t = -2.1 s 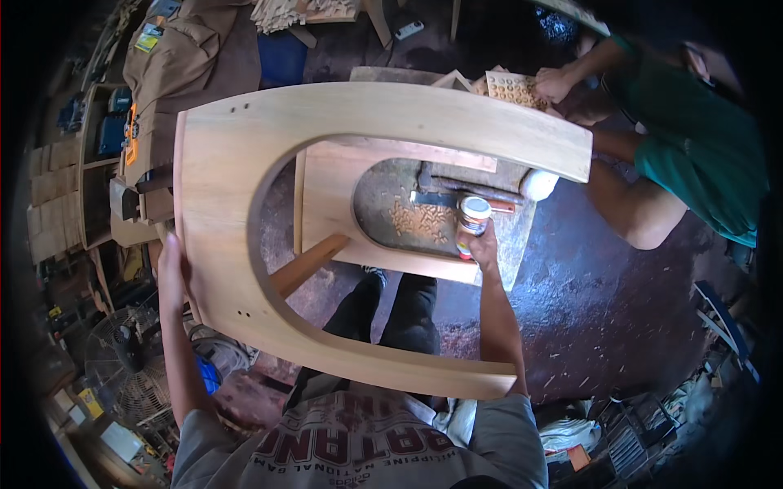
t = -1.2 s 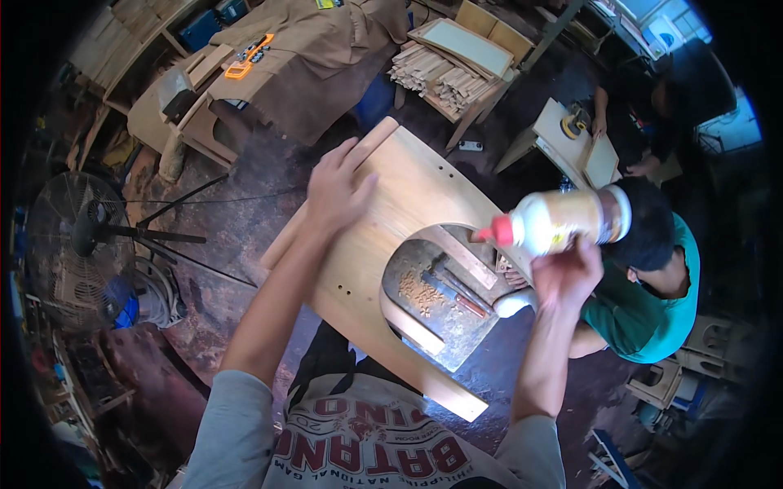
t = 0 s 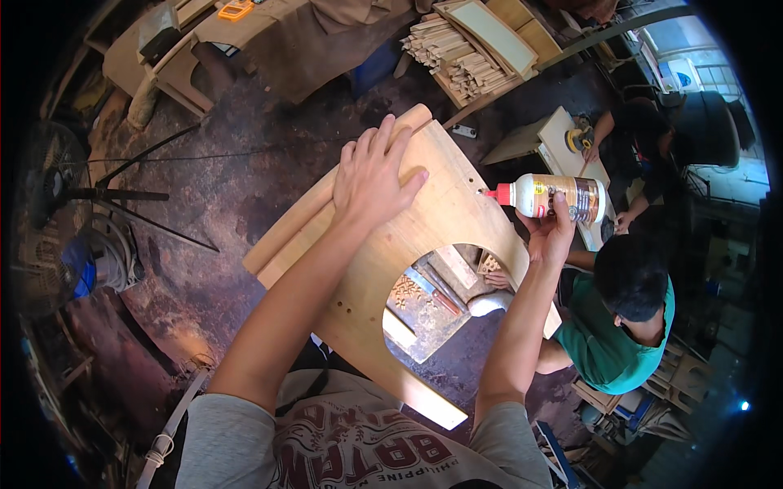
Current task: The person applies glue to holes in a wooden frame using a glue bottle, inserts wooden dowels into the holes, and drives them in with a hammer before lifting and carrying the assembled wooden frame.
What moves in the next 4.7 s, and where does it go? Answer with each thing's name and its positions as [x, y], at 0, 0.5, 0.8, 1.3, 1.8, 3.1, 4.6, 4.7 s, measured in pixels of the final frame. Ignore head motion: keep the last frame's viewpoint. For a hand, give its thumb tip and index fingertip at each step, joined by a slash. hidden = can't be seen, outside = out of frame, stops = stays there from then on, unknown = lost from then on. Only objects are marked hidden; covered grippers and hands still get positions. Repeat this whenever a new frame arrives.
white glue bottle with red nozzle: [551, 197] [549, 196] [551, 197] [552, 187] [547, 162] [546, 158] [439, 307] [438, 302]
right hand: [558, 192]/[552, 182] [556, 190]/[551, 181] [558, 189]/[554, 181] [549, 179]/[556, 173] [536, 163]/[554, 155] [535, 164]/[564, 154] [413, 318]/[446, 303] [408, 313]/[442, 298]

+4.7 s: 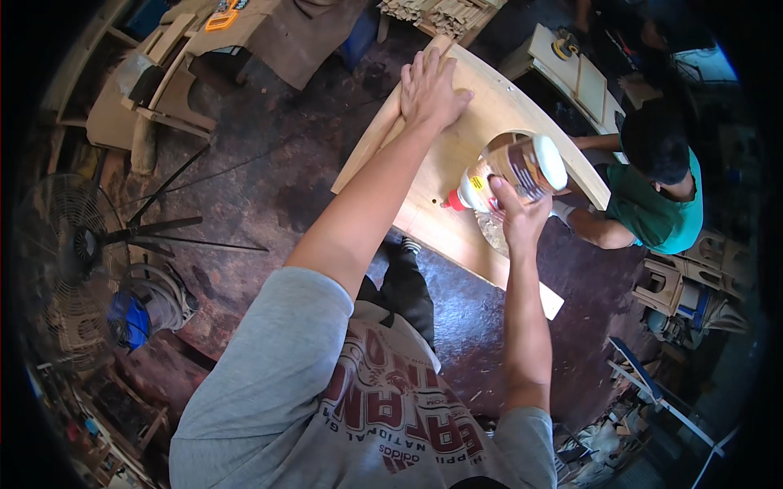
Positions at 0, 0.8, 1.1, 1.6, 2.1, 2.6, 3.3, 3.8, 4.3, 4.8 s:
white glue bottle with red nozzle: [511, 174] [502, 177] [501, 162] [565, 175] [489, 235] [499, 228] stops
handful of small wooden dowels: hidden hidden hidden hidden hidden hidden hidden [444, 202] [475, 215] [450, 199]
left hand: [470, 89]/[452, 55] [468, 89]/[449, 56] [466, 89]/[448, 56] [467, 93]/[448, 58] [458, 91]/[443, 56] [459, 91]/[447, 57] [459, 94]/[431, 68] [464, 92]/[443, 66] [503, 180]/[484, 154] [439, 277]/[429, 268]
right hand: [496, 177]/[516, 161] [492, 180]/[507, 163] [482, 165]/[500, 147] [529, 200]/[544, 161] [497, 248]/[490, 226] [460, 220]/[456, 210] [446, 216]/[445, 202] [445, 215]/[440, 202] [469, 205]/[467, 206] [448, 199]/[451, 202]

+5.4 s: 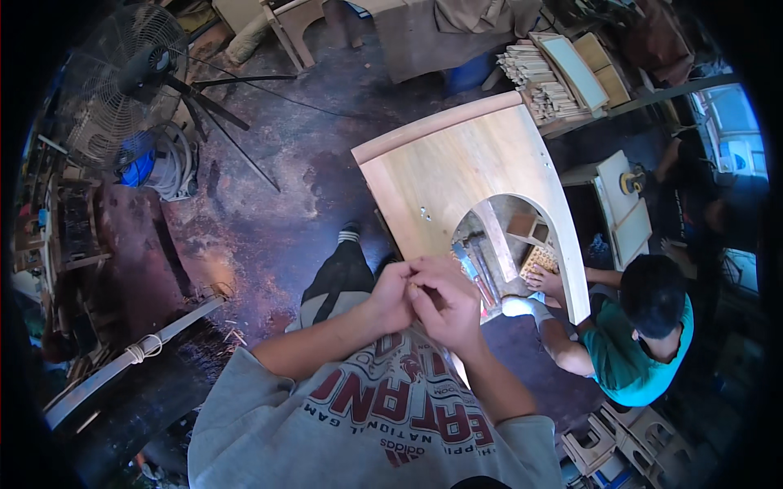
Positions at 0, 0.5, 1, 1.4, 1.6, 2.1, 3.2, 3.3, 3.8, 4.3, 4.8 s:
handful of small wooden dowels: hidden hidden hidden [346, 230] [341, 230] [349, 229] [365, 248] [361, 242] [343, 235] [355, 222] [376, 215]
small wooden dowel: hidden [421, 243] [418, 240] [429, 216] stops
small wooden dowel: hidden hidden hidden hidden hidden hidden [381, 235] [417, 224] [424, 210] stops
left hand: [422, 257]/[446, 259] [413, 235]/[415, 243] [412, 231]/[414, 239] [357, 212]/[369, 217] [353, 213]/[367, 215] [365, 211]/[380, 209] [378, 227]/[404, 227] [376, 224]/[400, 224] [355, 217]/[371, 218] [366, 204]/[386, 206] [382, 188]/[414, 200]
right hand: [420, 282]/[421, 277] [422, 247]/[425, 237] [420, 242]/[424, 236] [435, 218]/[439, 215] [435, 219]/[438, 217] [431, 237]/[435, 219] [388, 235]/[390, 228] [416, 224]/[418, 220] [428, 210]/[429, 207] [427, 212]/[428, 207] [386, 219]/[387, 209]

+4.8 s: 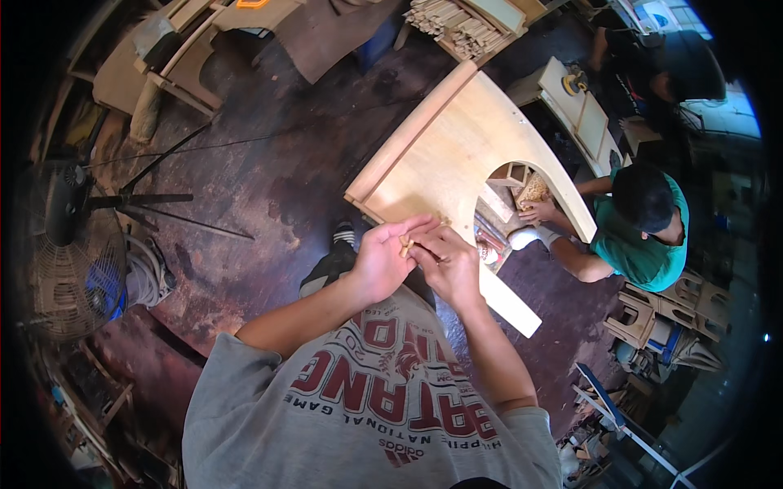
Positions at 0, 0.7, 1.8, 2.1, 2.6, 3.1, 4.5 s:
small wooden dowel: [411, 244] [519, 124] [522, 124] hidden hidden hidden [471, 122]
small wooden dowel: hidden hidden hidden hidden hidden [514, 117] [460, 113]
left hand: [401, 220]/[430, 214] [403, 234]/[414, 227] [396, 213]/[414, 210] [396, 209]/[418, 204] [392, 198]/[417, 195] [377, 201]/[407, 197] [319, 355]/[325, 362]
right hand: [418, 246]/[415, 238] [528, 117]/[529, 116] [519, 120]/[521, 118] [414, 217]/[409, 210] [443, 177]/[437, 173] [517, 107]/[518, 106] [483, 220]/[481, 214]

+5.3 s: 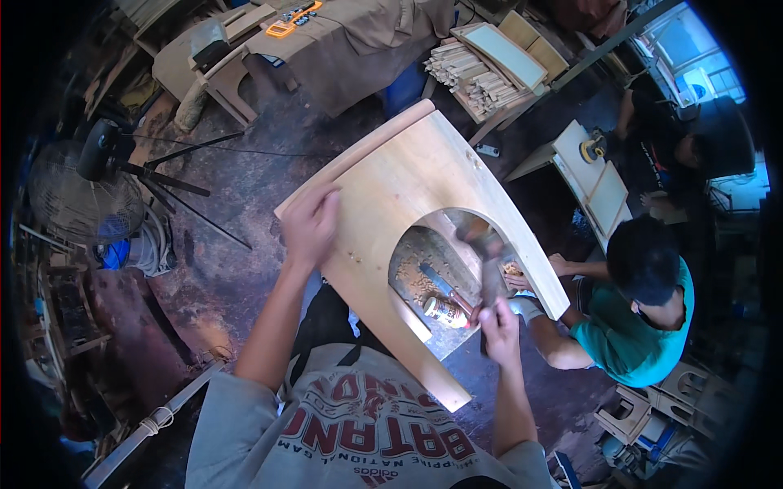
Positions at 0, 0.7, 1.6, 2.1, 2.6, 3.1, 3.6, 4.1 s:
hammer with dark wooden handle: [489, 271] [503, 204] [498, 201] [499, 198] [499, 194] [523, 188] [512, 195] [488, 188]
left hand: [331, 194]/[333, 187] [375, 189]/[376, 182] [379, 190]/[379, 185] [379, 191]/[377, 188] [378, 195]/[377, 193] stops
right hand: [480, 306]/[474, 299] [499, 241]/[509, 230] [499, 240]/[508, 230] [503, 240]/[513, 226] [499, 240]/[509, 225] [511, 234]/[526, 218] [506, 237]/[520, 222] [493, 225]/[506, 209]

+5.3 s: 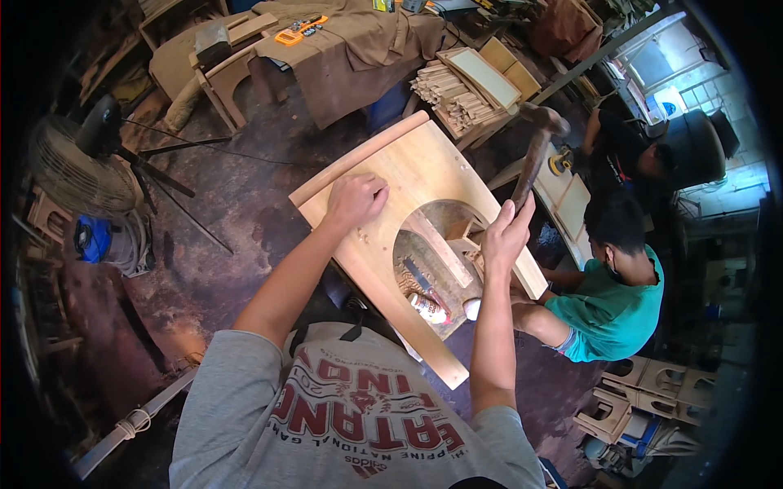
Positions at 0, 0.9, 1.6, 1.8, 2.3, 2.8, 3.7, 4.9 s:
hammer with dark wooden handle: [532, 159] [479, 232] [395, 281] [387, 275] [427, 309] [426, 285] [373, 277] [381, 279]
left hand: [386, 186]/[383, 185] [382, 190]/[379, 190] [378, 178]/[376, 182] [378, 177]/[375, 182] [372, 172]/[374, 177] [368, 167]/[372, 169] stops
right hand: [502, 203]/[517, 189] [475, 271]/[473, 264] [377, 328]/[397, 311] [372, 322]/[390, 310] [368, 340]/[398, 326] [376, 328]/[410, 311] [366, 322]/[387, 308] [370, 324]/[390, 309]

